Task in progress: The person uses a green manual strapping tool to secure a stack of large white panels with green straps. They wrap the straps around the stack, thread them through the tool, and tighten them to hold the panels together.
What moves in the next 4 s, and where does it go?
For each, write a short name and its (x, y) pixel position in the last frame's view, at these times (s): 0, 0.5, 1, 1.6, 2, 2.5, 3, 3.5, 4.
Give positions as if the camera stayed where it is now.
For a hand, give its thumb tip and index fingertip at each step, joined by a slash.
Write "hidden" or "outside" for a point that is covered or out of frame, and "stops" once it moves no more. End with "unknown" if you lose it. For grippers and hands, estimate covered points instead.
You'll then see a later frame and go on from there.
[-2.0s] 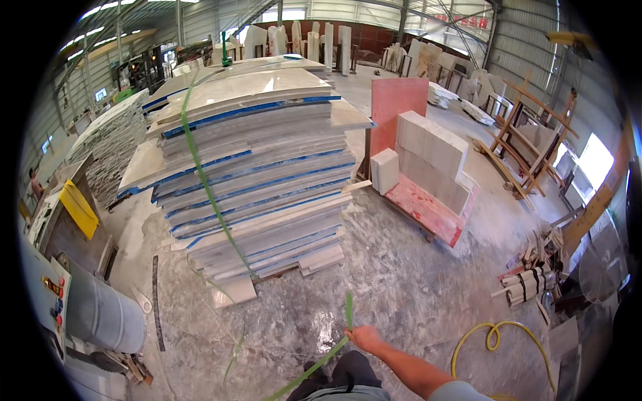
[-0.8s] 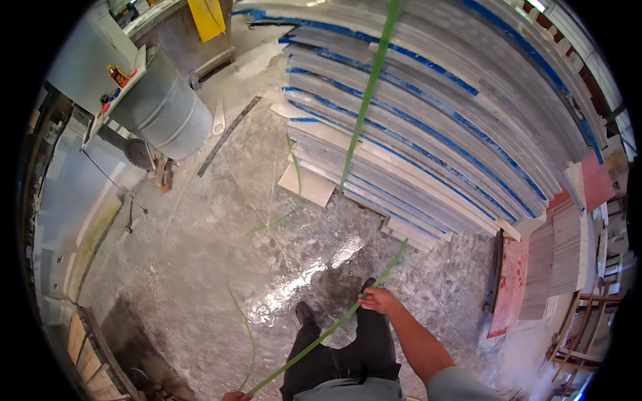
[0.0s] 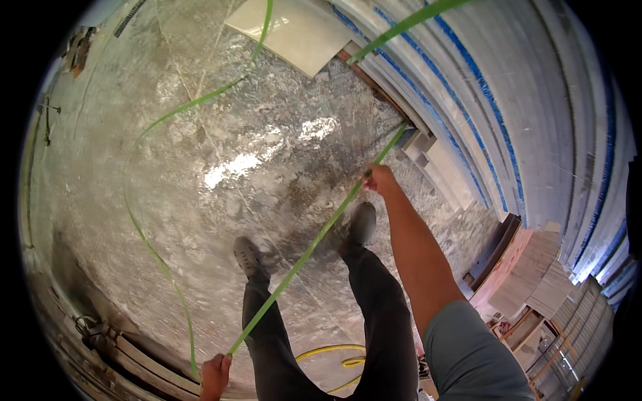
long loose green plastic strap: (301, 262) (280, 283) (255, 274) (340, 210) (356, 184) (375, 20) stops
left hand: (230, 357)/(227, 366) (331, 233)/(327, 236) (337, 222)/(334, 231) (327, 226)/(322, 228) (350, 196)/(344, 197) (288, 262)/(285, 258) (216, 350)/(215, 349) (155, 334)/(161, 332) (102, 287)/(112, 286)
right hand: (366, 164)/(361, 173) (340, 209)/(337, 215) (350, 193)/(348, 204) (372, 168)/(366, 174) (361, 271)/(354, 277) (351, 292)/(352, 292) (338, 330)/(339, 328) (340, 286)/(339, 301) outside/(194, 8)

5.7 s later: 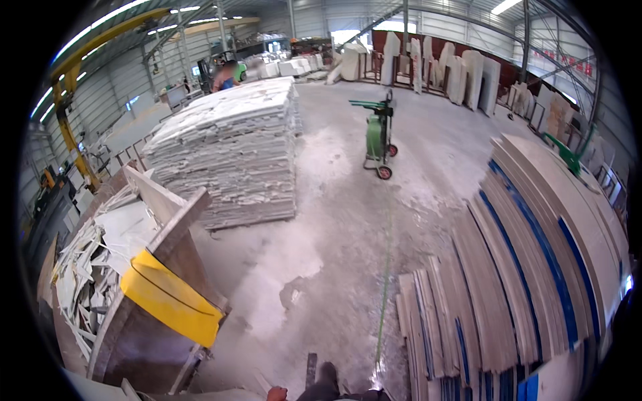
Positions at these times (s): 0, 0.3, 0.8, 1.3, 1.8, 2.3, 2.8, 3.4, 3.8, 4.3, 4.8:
long loose green plastic strap: (384, 296) (384, 296) (384, 296) (384, 296) (384, 296) (384, 296) (384, 296) (428, 264) (425, 250) (462, 224) (494, 190)
left hand: (287, 392)/(288, 396) (289, 335)/(289, 340) (299, 282)/(300, 287) (314, 221)/(312, 225) (382, 177)/(381, 181) (430, 165)/(428, 170) (448, 186)/(445, 188) (442, 203)/(439, 203) (438, 203)/(434, 203) (450, 191)/(447, 192) (483, 190)/(482, 194)
right hand: outside (397, 379)/(391, 383) (394, 318)/(393, 322) (398, 256)/(394, 259) (382, 242)/(379, 245) (435, 223)/(431, 223) (425, 216)/(421, 217) (415, 251)/(412, 255) (419, 243)/(417, 244) (454, 217)/(453, 218) (492, 190)/(492, 190)

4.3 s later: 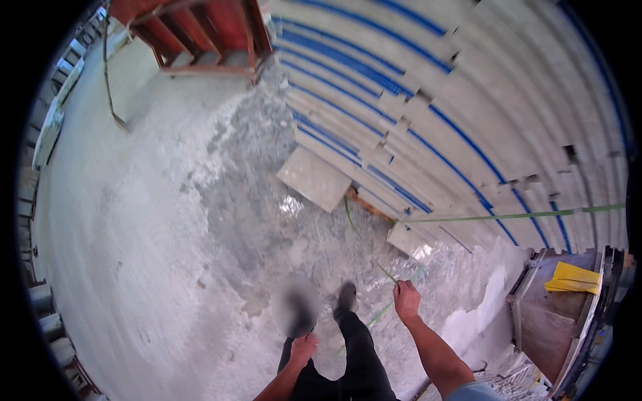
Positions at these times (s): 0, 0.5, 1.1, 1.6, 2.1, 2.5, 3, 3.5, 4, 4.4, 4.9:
long loose green plastic strap: (379, 266) (403, 261) (460, 202) (436, 154) (439, 168) (442, 162) (446, 172) (440, 173) (425, 174) (414, 178) (445, 151)
left hand: (314, 335)/(317, 337) (338, 290)/(338, 283) (405, 228)/(407, 227) (396, 193)/(398, 206) (402, 202)/(405, 215) (403, 195)/(405, 211) (403, 205)/(402, 220) (400, 205)/(400, 219) (379, 204)/(379, 218) (366, 207)/(367, 222) (388, 191)/(387, 206)
right hand: (397, 286)/(399, 285) (422, 268)/(427, 265) (535, 178)/(532, 170) unknown

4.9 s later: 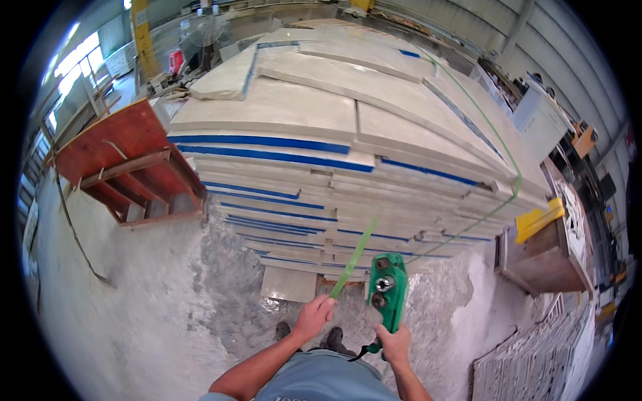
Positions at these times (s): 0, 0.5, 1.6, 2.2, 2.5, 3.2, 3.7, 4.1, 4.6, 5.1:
long loose green plastic strap: (351, 266) (359, 273) (346, 294) (351, 300) (372, 289) (393, 237) (371, 175) (355, 206) (434, 264) (434, 264)
green manual strapping tensioner: (388, 293) (377, 306) (362, 303) (363, 297) (386, 294) (424, 201) (394, 120) (396, 134) (383, 99) (383, 99)
left hand: (331, 301)/(336, 305) (340, 306)/(340, 313) (343, 316)/(341, 321) (354, 316)/(348, 319) (369, 315)/(363, 316) (375, 273)/(374, 272) (364, 212)/(368, 223) (354, 256)/(357, 252) (263, 327)/(257, 329) (345, 336)/(340, 339)
right hand: (379, 326)/(383, 330) (371, 337)/(375, 341) (358, 333)/(363, 337) (356, 331)/(359, 333) (370, 329)/(372, 330) (408, 266)/(403, 272) (418, 97)/(393, 113) (444, 173)/(417, 179) (377, 382)/(371, 382) (440, 367)/(435, 367)

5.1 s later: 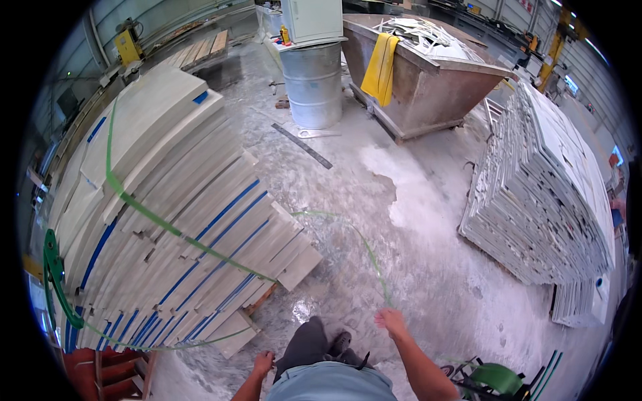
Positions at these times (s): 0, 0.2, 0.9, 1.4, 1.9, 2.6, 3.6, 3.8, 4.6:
long loose green plastic strap: (366, 246) (366, 246) (366, 246) (366, 246) (366, 246) (366, 246) (366, 246) (366, 246) (216, 188)
left hand: (272, 353)/(274, 356) (287, 340)/(287, 343) (318, 256)/(319, 261) (342, 230)/(345, 235) (329, 198)/(333, 202) (274, 157)/(278, 159) (229, 134)/(233, 134) (223, 138)/(228, 138) (222, 175)/(226, 176)
right hand: (383, 311)/(378, 314) (385, 280)/(381, 284) (428, 272)/(428, 276) (418, 155)/(417, 157) (353, 122)/(353, 125) (296, 98)/(297, 101) (208, 103)/(210, 104) (203, 112)/(205, 112) (198, 115)/(198, 116)

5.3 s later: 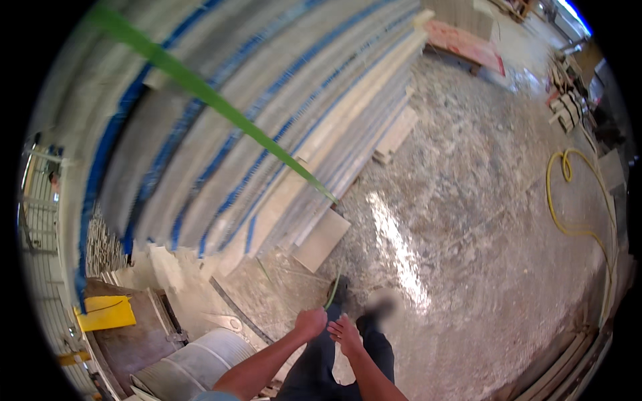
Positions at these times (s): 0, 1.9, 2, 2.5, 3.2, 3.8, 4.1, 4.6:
long loose green plastic strap: (333, 291) (291, 319) (310, 334) (340, 370) (255, 338) (246, 371) (405, 334) (351, 381)
left hand: (325, 314)/(319, 317) (225, 343)/(221, 344) (237, 363)/(233, 366) outside (158, 380)/(156, 383) outside outside outside
right hand: (345, 319)/(336, 324) (390, 269)/(394, 265) (396, 265)/(399, 264) (402, 249)/(408, 254) (411, 205)/(410, 207) (421, 194)/(426, 194) (443, 197)/(445, 194) (423, 212)/(423, 213)

